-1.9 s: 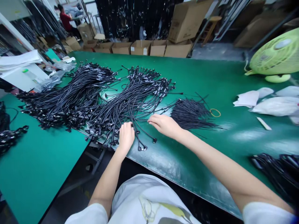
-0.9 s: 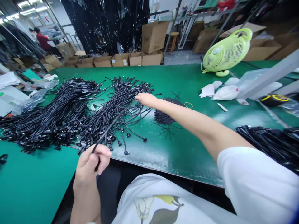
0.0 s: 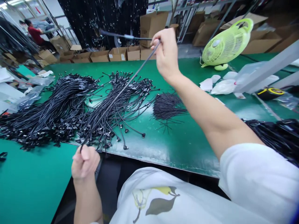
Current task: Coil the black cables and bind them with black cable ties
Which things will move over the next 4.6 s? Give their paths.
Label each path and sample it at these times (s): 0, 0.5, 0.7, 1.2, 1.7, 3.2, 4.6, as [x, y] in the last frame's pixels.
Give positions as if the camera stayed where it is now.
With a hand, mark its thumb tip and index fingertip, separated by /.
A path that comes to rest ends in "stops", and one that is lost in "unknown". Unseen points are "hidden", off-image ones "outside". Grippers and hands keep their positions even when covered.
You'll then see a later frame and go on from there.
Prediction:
black cable: [133, 78] [147, 136] [148, 129] [146, 116] [144, 115] [174, 149] [168, 147]
left hand: [72, 157]/[81, 161] [141, 142]/[146, 140] [136, 136]/[141, 140] [127, 123]/[133, 125] [125, 121]/[131, 121] [172, 144]/[176, 154] [170, 149]/[166, 154]
right hand: [158, 39]/[152, 43] [154, 135]/[157, 134] [177, 118]/[177, 117] [201, 122]/[196, 124] [192, 134]/[194, 139] [174, 123]/[171, 126] [172, 151]/[171, 152]

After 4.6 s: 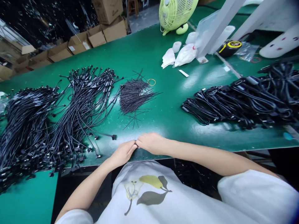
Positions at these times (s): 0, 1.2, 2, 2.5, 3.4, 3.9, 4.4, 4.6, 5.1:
black cable: [136, 142] [129, 126] [131, 141] [123, 134] [126, 140] [127, 144] [133, 143] [131, 143] [235, 86]
black cable tie: hidden [135, 126] [128, 130] [124, 133] [127, 140] [127, 146] hidden hidden hidden
left hand: [136, 145]/[135, 151] [127, 130]/[132, 124] [132, 146]/[130, 146] [123, 132]/[127, 126] [127, 144]/[135, 144] [129, 147]/[134, 144] [134, 145]/[133, 144] [134, 147]/[129, 146] [90, 136]/[87, 130]
right hand: [141, 145]/[141, 146] [137, 126]/[137, 128] [131, 150]/[133, 147] [126, 134]/[127, 138] [128, 139]/[132, 144] [126, 149]/[132, 151] [133, 146]/[131, 139] [134, 147]/[132, 141] [222, 95]/[226, 86]

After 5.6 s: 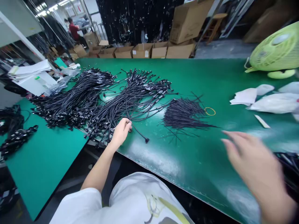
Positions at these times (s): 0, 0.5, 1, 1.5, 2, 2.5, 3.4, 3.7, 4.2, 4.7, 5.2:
black cable: [129, 113] [120, 116] [135, 123] [151, 133] [162, 141] [164, 140] [166, 164] [162, 153] [164, 159] [167, 144] [171, 142]
black cable tie: hidden hidden hidden hidden hidden hidden hidden hidden hidden [206, 122] [200, 133]
left hand: [130, 124]/[131, 123] [87, 152]/[95, 146] [92, 138]/[96, 136] [135, 132]/[140, 138] [162, 144]/[166, 142] [160, 141]/[160, 150] [170, 161]/[170, 166] [165, 156]/[159, 161] [166, 160]/[161, 166] [167, 147]/[163, 153] [175, 145]/[172, 148]

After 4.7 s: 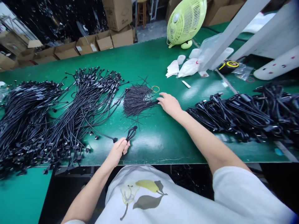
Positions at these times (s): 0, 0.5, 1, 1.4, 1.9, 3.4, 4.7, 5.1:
black cable: [129, 137] [129, 135] [130, 138] [129, 147] [123, 135] [135, 146] hidden hidden
black cable tie: [154, 102] [149, 115] [141, 121] [134, 127] [123, 136] hidden hidden hidden
left hand: [128, 140]/[129, 147] [130, 137]/[133, 139] [132, 142]/[135, 137] [132, 148]/[133, 150] [120, 139]/[126, 135] [134, 149]/[134, 149] [61, 129]/[65, 129] [44, 198]/[57, 183]
right hand: [158, 103]/[156, 103] [155, 114]/[153, 116] [130, 151]/[127, 153] [132, 152]/[136, 151] [123, 135]/[127, 140] [133, 151]/[134, 145] [147, 121]/[142, 119] [83, 116]/[84, 119]

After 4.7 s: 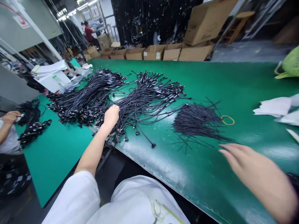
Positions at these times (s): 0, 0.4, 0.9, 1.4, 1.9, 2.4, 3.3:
black cable: hidden [132, 130] [143, 132] [152, 122] [176, 148] [171, 144] [180, 161]
left hand: [119, 110]/[121, 112] [106, 153]/[114, 149] [118, 132]/[123, 128] [130, 121]/[135, 120] [169, 149]/[170, 155] [158, 139]/[160, 154] [182, 167]/[185, 170]
right hand: [214, 149]/[204, 143] [146, 109]/[144, 112] [173, 140]/[178, 144] [202, 149]/[196, 145] [178, 142]/[180, 140] [186, 140]/[180, 149] [181, 142]/[178, 143]

